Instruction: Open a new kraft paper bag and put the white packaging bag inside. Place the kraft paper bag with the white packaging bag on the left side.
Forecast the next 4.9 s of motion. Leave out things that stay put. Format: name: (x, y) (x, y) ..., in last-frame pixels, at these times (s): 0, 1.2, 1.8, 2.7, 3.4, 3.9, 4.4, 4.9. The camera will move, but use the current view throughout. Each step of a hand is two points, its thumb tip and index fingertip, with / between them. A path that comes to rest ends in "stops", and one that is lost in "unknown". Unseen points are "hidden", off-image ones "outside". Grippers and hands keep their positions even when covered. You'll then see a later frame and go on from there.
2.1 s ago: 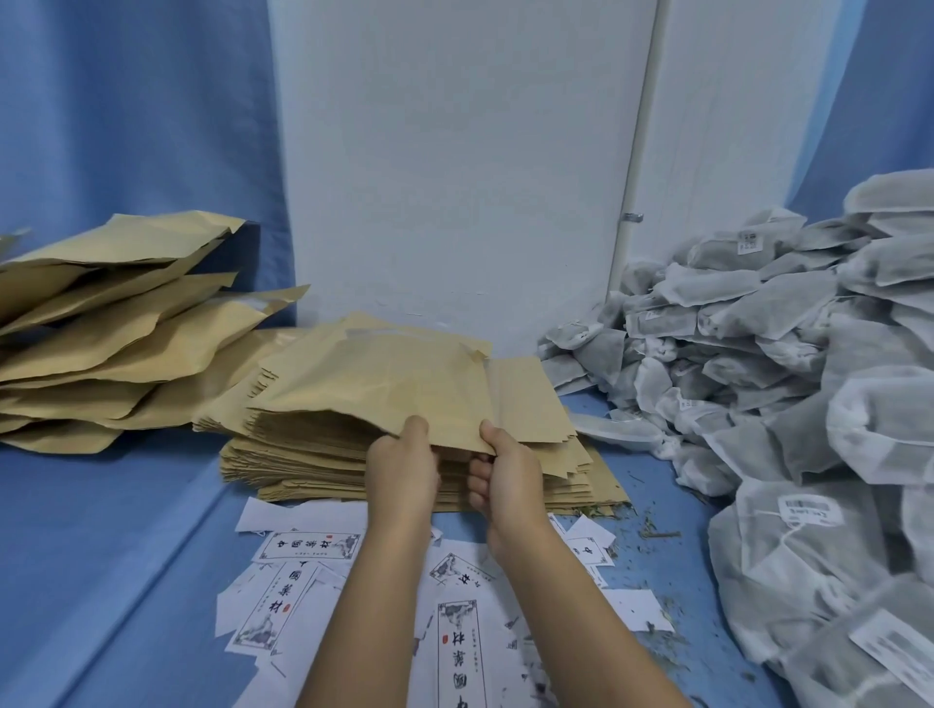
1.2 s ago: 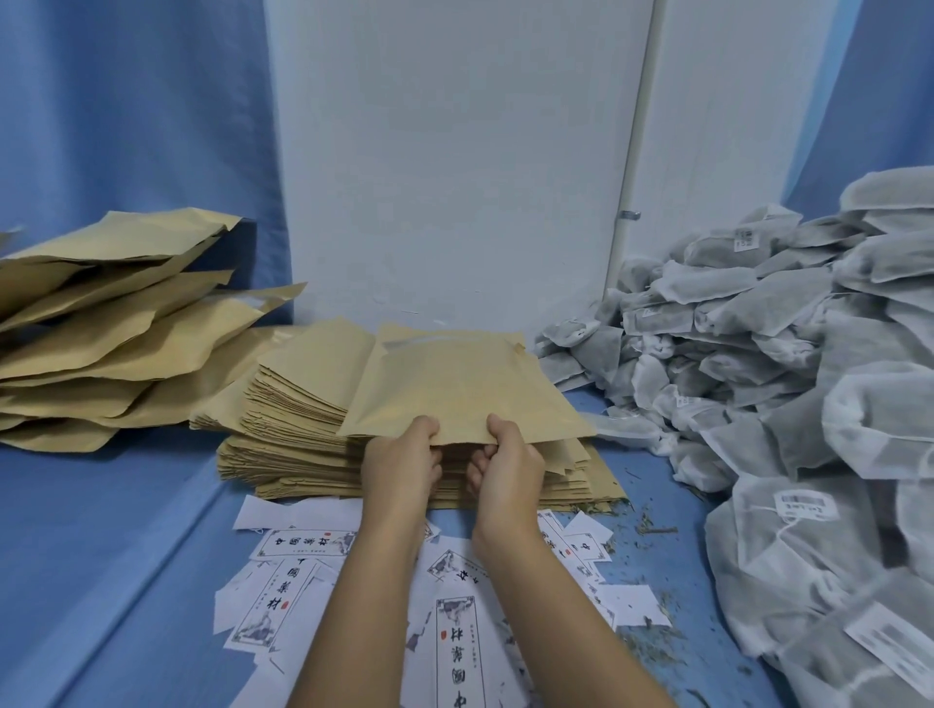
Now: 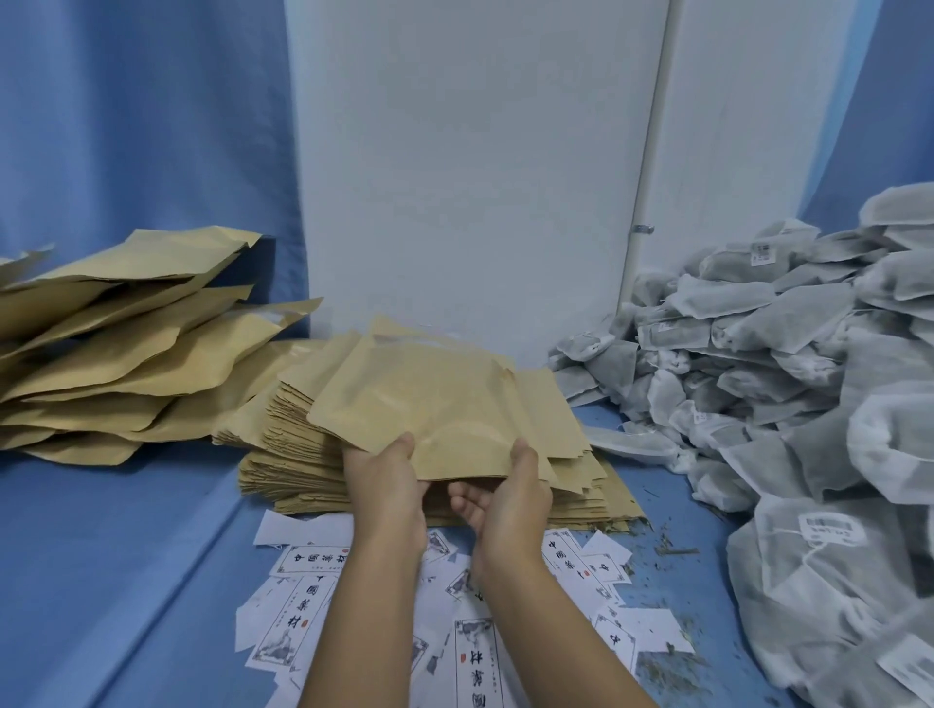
filled kraft paper bag: (426, 404) (148, 220) stops
kraft paper bag with window: (549, 412) (549, 412) (549, 412) (425, 408) (445, 394) (464, 383) (459, 388) (450, 383)
left hand: (409, 436)/(380, 404) (96, 274)/(107, 266) (322, 401)/(332, 400) (313, 437)/(339, 392) (452, 436)/(481, 415) (474, 448)/(478, 428) (459, 437)/(480, 426) (456, 428)/(470, 426)
right hand: (512, 437)/(482, 450) (207, 270)/(204, 263) (389, 446)/(432, 446) (491, 455)/(490, 402) (504, 428)/(499, 446) (493, 421)/(474, 401) (480, 447)/(479, 431) (460, 440)/(470, 437)

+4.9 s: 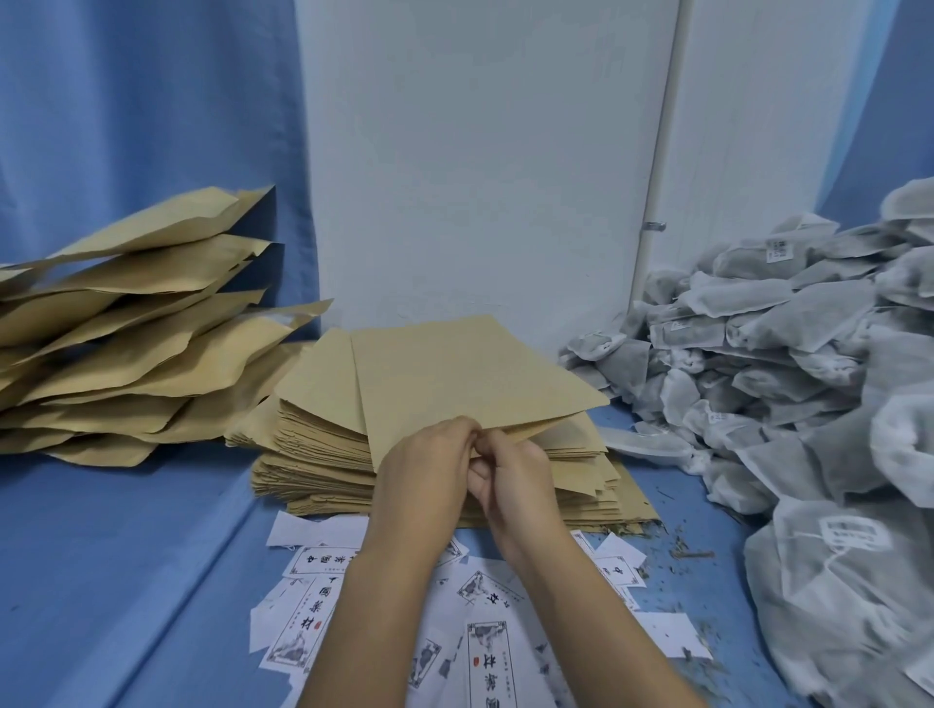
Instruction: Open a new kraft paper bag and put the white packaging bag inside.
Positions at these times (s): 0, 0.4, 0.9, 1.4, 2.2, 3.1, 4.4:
kraft paper bag with window: (460, 382) (463, 388) (466, 370) (446, 399) (433, 404) (461, 411) (448, 404)
left hand: (467, 429)/(480, 427) (467, 434)/(477, 432) (464, 421)/(471, 417) (353, 467)/(364, 413) (421, 452)/(440, 424) (401, 463)/(403, 421) (383, 422)/(368, 378)
right hand: (471, 441)/(481, 438) (479, 454)/(491, 455) (480, 458)/(488, 455) (532, 444)/(522, 435) (502, 456)/(461, 393) (510, 450)/(479, 415) (531, 429)/(525, 377)

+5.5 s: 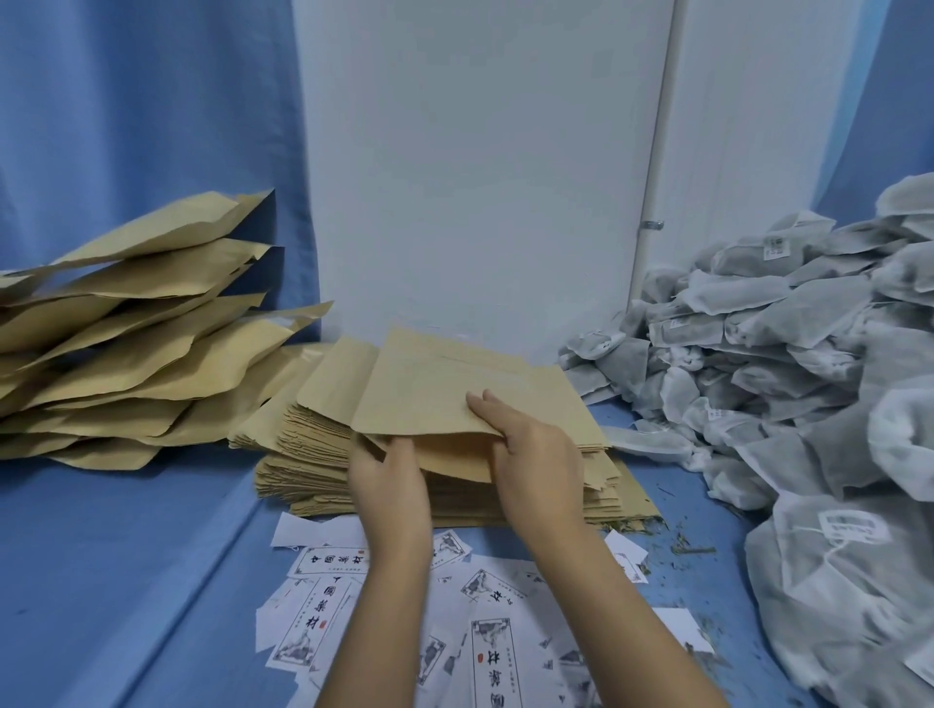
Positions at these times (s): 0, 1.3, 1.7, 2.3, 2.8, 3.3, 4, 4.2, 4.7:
kraft paper bag with window: (450, 400) (464, 406) (450, 402) (488, 385) (531, 371) (593, 379) (607, 365) (605, 366) (559, 355)
white mesh sachet: hidden hidden hidden hidden hidden hidden (691, 419) (682, 415) (644, 401)
left hand: (405, 436)/(389, 402) (415, 408)/(415, 374) (372, 383)/(371, 360) (431, 366)/(433, 344) (467, 345)/(475, 333) (517, 354)/(526, 342) (532, 343)/(546, 341) (527, 344)/(542, 342) (473, 336)/(491, 334)
right hand: (505, 446)/(465, 387) (513, 407)/(497, 368) (528, 402)/(527, 375) (598, 369)/(572, 358) (626, 469)/(610, 460) (677, 449)/(695, 403) (693, 446)/(695, 416) (706, 436)/(702, 429) (656, 407)/(661, 412)

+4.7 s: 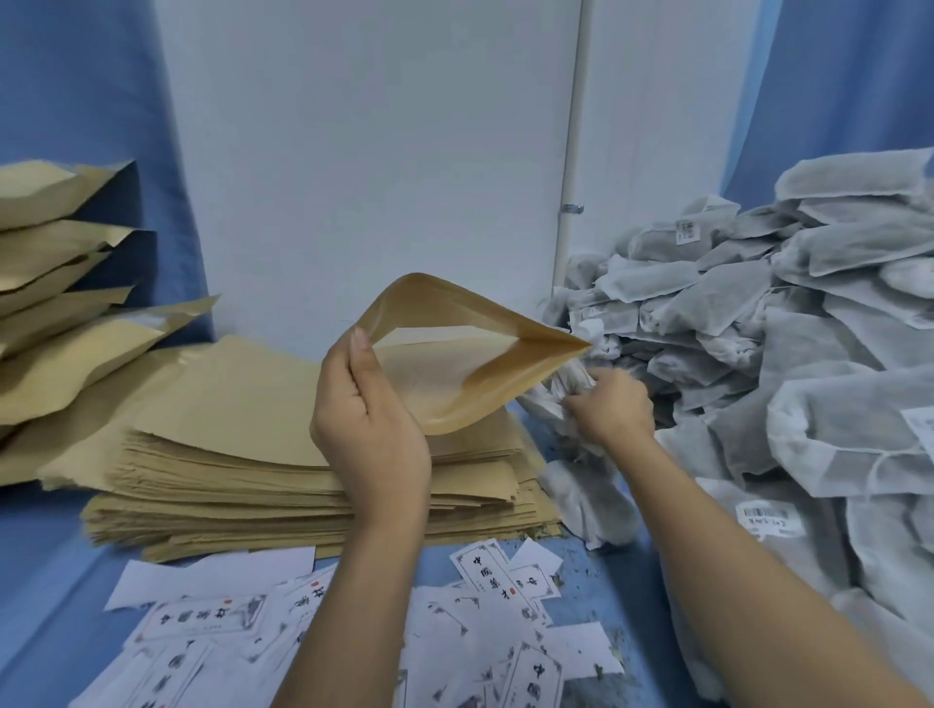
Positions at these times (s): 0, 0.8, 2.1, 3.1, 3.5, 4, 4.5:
kraft paper bag with window: (452, 355) (356, 391) (307, 386) (311, 409) (331, 405) (359, 411) (383, 406)
white mesh sachet: (562, 394) (544, 397) (460, 405) (444, 521) (393, 428) (364, 409) (384, 397)
left hand: (344, 337)/(374, 333) (214, 386)/(264, 418) (141, 396)/(194, 398) (243, 394)/(257, 353) (312, 403)/(319, 365) (309, 397)/(326, 367) (317, 388)/(330, 362)
right hand: (574, 400)/(578, 405) (552, 428)/(580, 396) (466, 378)/(446, 383) (427, 477)/(379, 455) (392, 417)/(367, 400) (382, 377)/(385, 421) (441, 377)/(418, 390)

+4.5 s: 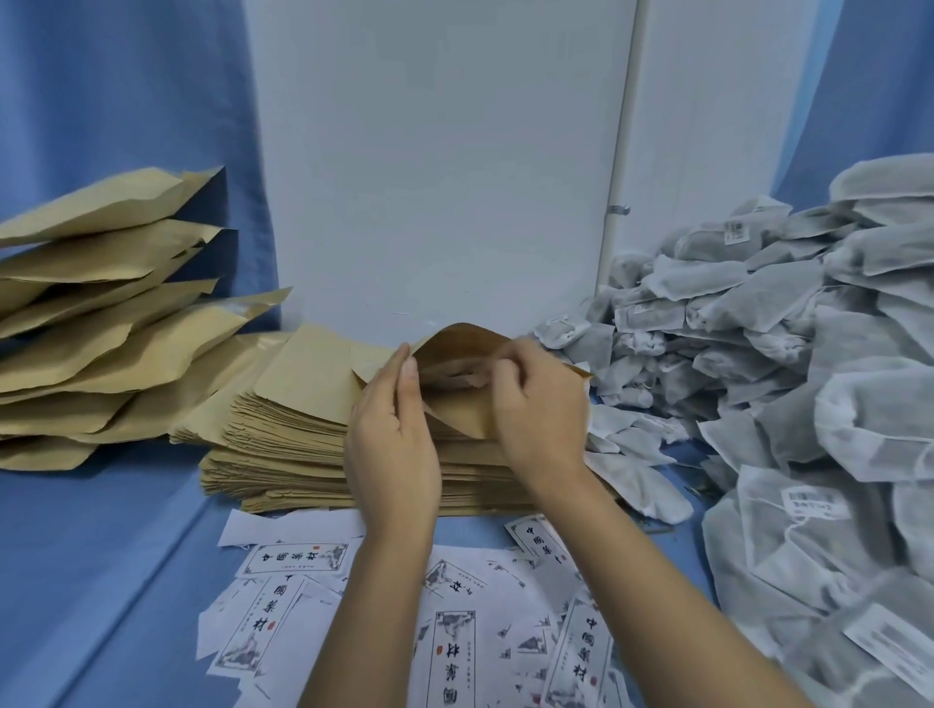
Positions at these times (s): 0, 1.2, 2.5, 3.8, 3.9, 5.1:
kraft paper bag with window: (455, 382) (501, 356) (427, 306) (457, 372) (460, 376) (497, 376)
white mesh sachet: (455, 375) (482, 355) (414, 296) hidden hidden hidden
white mesh sachet: (609, 425) (589, 408) (533, 353) (473, 392) (465, 388) (495, 364)
left hand: (402, 363)/(408, 343) (418, 343)/(426, 330) (321, 308)/(334, 299) unknown
right hand: (507, 358)/(485, 370) (605, 396)/(592, 413) (555, 330)/(562, 335) (463, 367)/(460, 365) (465, 371)/(459, 378) (607, 410)/(594, 432)

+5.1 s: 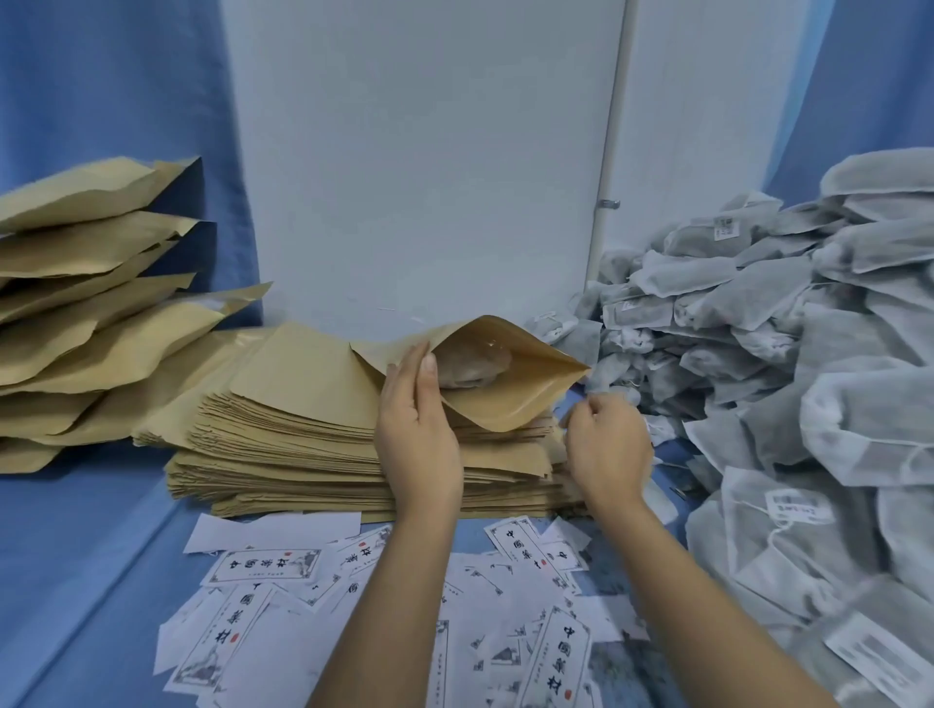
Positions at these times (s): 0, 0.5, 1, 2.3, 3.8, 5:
kraft paper bag with window: (474, 375) (487, 364) (458, 360) (422, 397) (427, 390) (436, 400)
white mesh sachet with barcode: (620, 399) (610, 392) (488, 379) (406, 378) hidden hidden
printed paper label: hidden hidden hidden (391, 541) (407, 392) hidden
left hand: (425, 359)/(428, 339) (419, 350)/(426, 331) (426, 357)/(431, 338) (341, 384)/(344, 369) (360, 381)/(370, 368) (396, 428)/(386, 445)
right hand: (590, 410)/(576, 432) (600, 406)/(610, 385) (507, 355)/(486, 353) (386, 527)/(403, 525) (438, 392)/(435, 403) (394, 433)/(378, 456)

